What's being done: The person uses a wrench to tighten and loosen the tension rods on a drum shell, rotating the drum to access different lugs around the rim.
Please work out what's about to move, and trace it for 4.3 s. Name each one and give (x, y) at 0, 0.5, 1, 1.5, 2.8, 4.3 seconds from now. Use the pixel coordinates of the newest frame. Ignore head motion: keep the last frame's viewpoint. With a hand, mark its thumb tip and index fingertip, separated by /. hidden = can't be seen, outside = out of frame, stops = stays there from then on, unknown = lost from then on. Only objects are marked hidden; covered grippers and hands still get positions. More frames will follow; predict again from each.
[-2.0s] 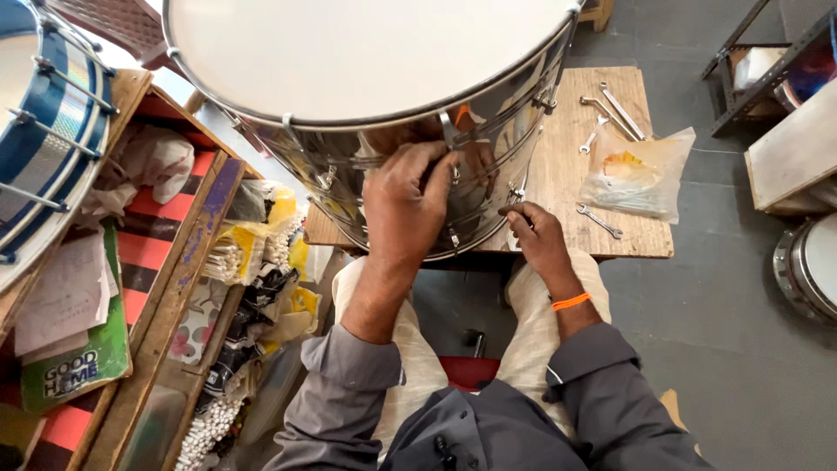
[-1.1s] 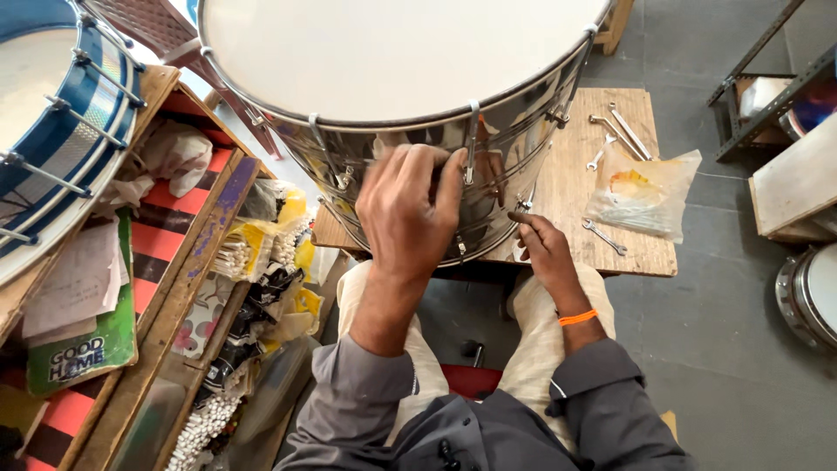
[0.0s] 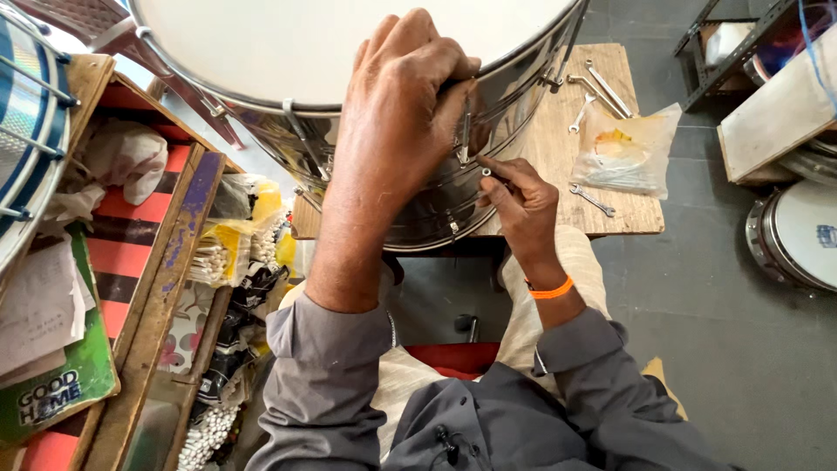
small steel nut: (485, 171) (466, 169) (467, 164) hidden hidden hidden
right hand: (483, 181)/(482, 158) (457, 175)/(474, 173) (459, 169)/(479, 161) (463, 172)/(477, 164) (469, 163)/(481, 163) (478, 161)/(477, 161)

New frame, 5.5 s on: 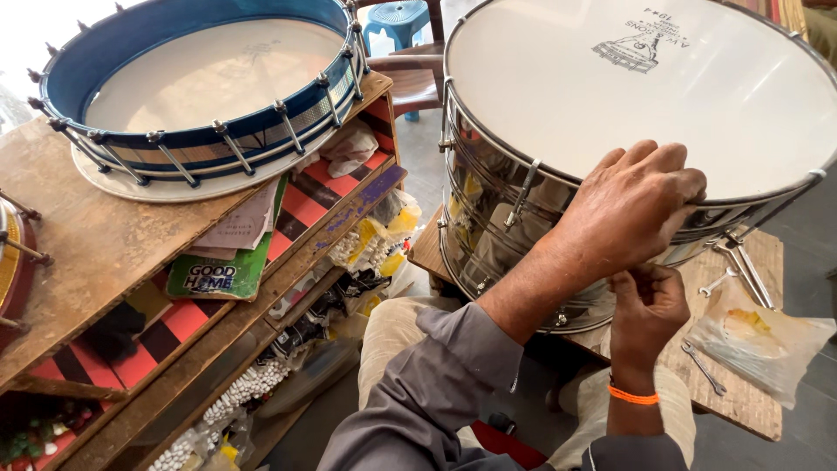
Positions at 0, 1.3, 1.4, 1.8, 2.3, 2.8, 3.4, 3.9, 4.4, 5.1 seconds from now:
left hand: (677, 205)/(685, 198) (676, 211)/(681, 201) (676, 207)/(680, 201) (683, 215)/(683, 202) (681, 213)/(684, 201) (672, 209)/(682, 204) (672, 210)/(685, 205) (653, 213)/(678, 208) (662, 220)/(690, 202) (668, 226)/(690, 210)
right hand: (618, 267)/(633, 271) (616, 266)/(627, 270) (620, 270)/(626, 269) (636, 265)/(700, 254) (648, 255)/(713, 248) (609, 267)/(636, 282) (612, 271)/(623, 280) (609, 271)/(622, 281) (611, 273)/(636, 282) (617, 274)/(619, 276)

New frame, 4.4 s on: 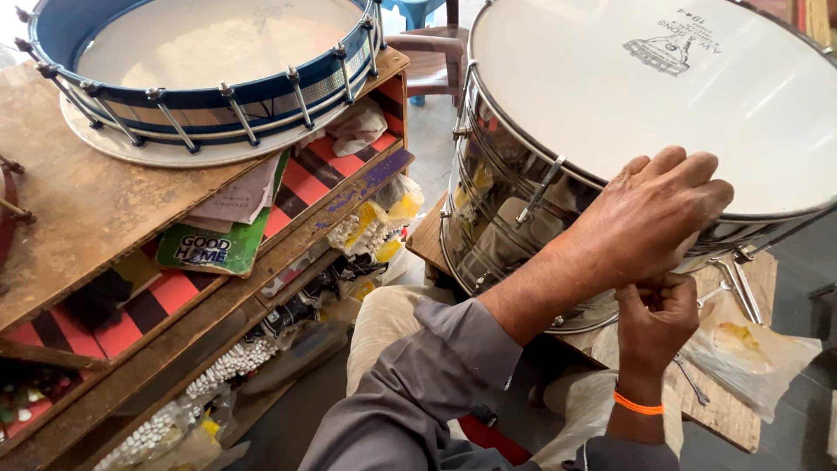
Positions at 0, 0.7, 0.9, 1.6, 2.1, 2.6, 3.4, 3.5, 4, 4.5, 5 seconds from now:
small open-ended steel wrench: (691, 379) (691, 379) (691, 379) (691, 379) (691, 379) (698, 373) (683, 376) (681, 374) (611, 364) (530, 352) (524, 360)
hooked steel tension rod: hidden hidden hidden (712, 242) (693, 246) (706, 238) (712, 234) (714, 233) (690, 240) stops
left hand: (682, 219)/(713, 203) (688, 226)/(712, 211) (681, 230)/(710, 214) (690, 217)/(694, 207) (673, 216)/(669, 214) (667, 213)/(698, 197) (679, 215)/(714, 197) (679, 216)/(714, 198) (574, 384)/(574, 351) (558, 354)/(564, 357) (557, 363)/(563, 371)
right hand: (622, 271)/(647, 282) (628, 273)/(629, 275) (622, 277)/(635, 282) (622, 272)/(634, 282) (559, 341)/(565, 334) (691, 371)/(694, 365) (677, 376)/(684, 378) (676, 376)/(681, 375) (590, 383)/(591, 373) (714, 349)/(726, 322) (781, 341)/(793, 334)

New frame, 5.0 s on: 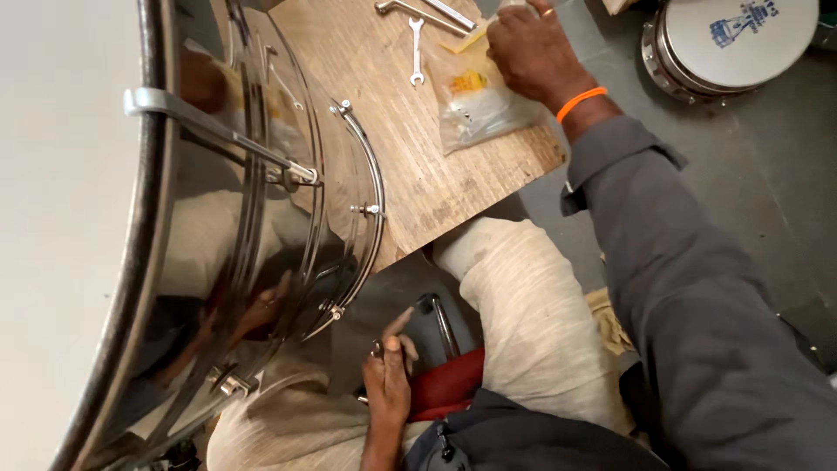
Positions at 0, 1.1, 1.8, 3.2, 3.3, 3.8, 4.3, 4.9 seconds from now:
small open-ended steel wrench: (374, 360) (441, 364) (507, 368) (496, 357) (496, 356) (447, 433) outside (406, 222)
clear plastic bag of hardware: (484, 92) (707, 209) outside outside outside hidden hidden hidden
left hand: (391, 336)/(408, 314) (397, 329)/(410, 315) (437, 309)/(437, 334) (445, 301)/(450, 312) (446, 303)/(451, 312) (440, 309)/(447, 308) (344, 432)/(359, 379) (161, 423)/(149, 390)
right hand: (495, 61)/(495, 45) (777, 255)/(767, 233) outside outside outside (678, 466)/outside (412, 419)/(393, 376) (401, 207)/(395, 208)

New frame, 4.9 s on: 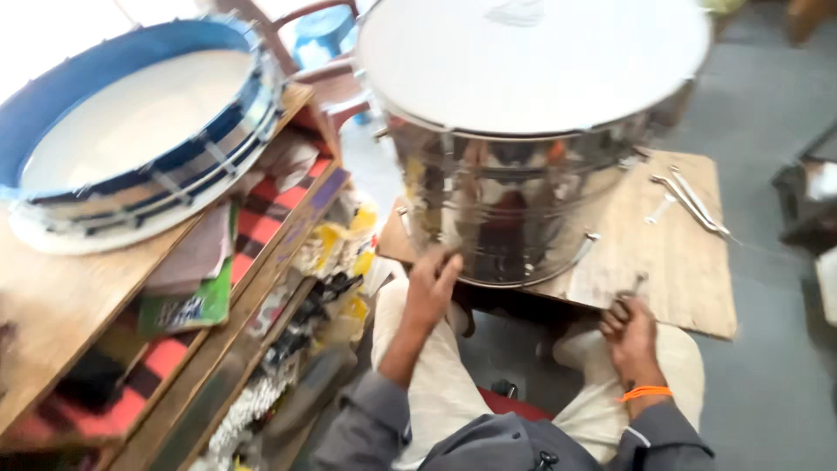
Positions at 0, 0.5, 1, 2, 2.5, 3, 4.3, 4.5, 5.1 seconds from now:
large chrome drum with white head: (523, 118) (523, 118) (523, 118) (542, 111) (606, 152) (667, 137) (590, 183) (575, 194) (561, 184)
small open-ended steel wrench: (633, 293) (564, 299) (563, 294) (605, 299) (748, 310) (730, 288) outside outside (710, 175)
left hand: (459, 258)/(462, 242) (552, 175)/(570, 132) (570, 147)/(589, 105) (586, 62)/(602, 36) (571, 13)/(549, 8) (622, 14)/outside (426, 113)/(421, 108) (413, 133)/(407, 126) (434, 113)/(420, 103)
right hand: (619, 291)/(613, 289) (556, 297)/(534, 291) (549, 293)/(531, 291) (596, 298)/(576, 308) (730, 305)/(705, 301) (711, 280)/(704, 281) outside outside outside

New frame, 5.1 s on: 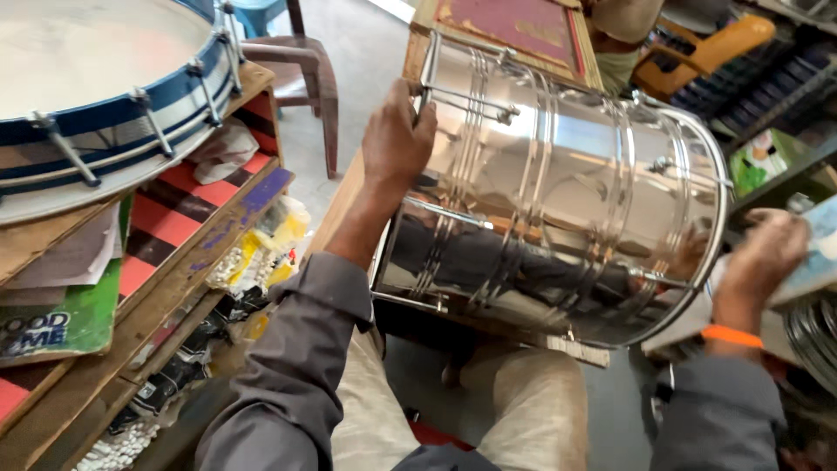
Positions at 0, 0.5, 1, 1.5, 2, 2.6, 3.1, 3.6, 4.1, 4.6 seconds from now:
large chrome drum with white head: (549, 194) (534, 183) (519, 180) (532, 182) (538, 175) (525, 168) (516, 164) (520, 164) (533, 168) (527, 172)
small open-ended steel wrench: (670, 204) (565, 198) (547, 209) (558, 218) (573, 234) (545, 219) (525, 243) (498, 235) (518, 170) (487, 228)
hooked steel tension rod: (447, 213) (447, 213) (447, 213) (447, 213) (447, 213) (447, 213) (427, 189) (428, 184) (437, 180) (435, 181)
small steel nut: hidden (476, 209) (476, 209) (476, 209) (476, 209) (476, 209) (476, 209) (477, 200) (482, 197) (478, 191)
left hand: (432, 103)/(418, 89) (394, 150)/(383, 124) (387, 140)/(382, 107) (401, 120)/(396, 95) (416, 98)/(407, 60) (403, 174)/(394, 146) (401, 201)/(386, 176) (403, 195)/(387, 173) (411, 190)/(397, 172) (410, 189)/(394, 170)
right hand: (754, 207)/(749, 207) (574, 207)/(554, 202) (553, 201)/(535, 195) (555, 217)/(545, 217) (578, 216)/(585, 204) (547, 219)/(565, 213) (527, 243)/(532, 251) (487, 252)/(482, 254) (536, 146)/(535, 145) (478, 247)/(470, 249)

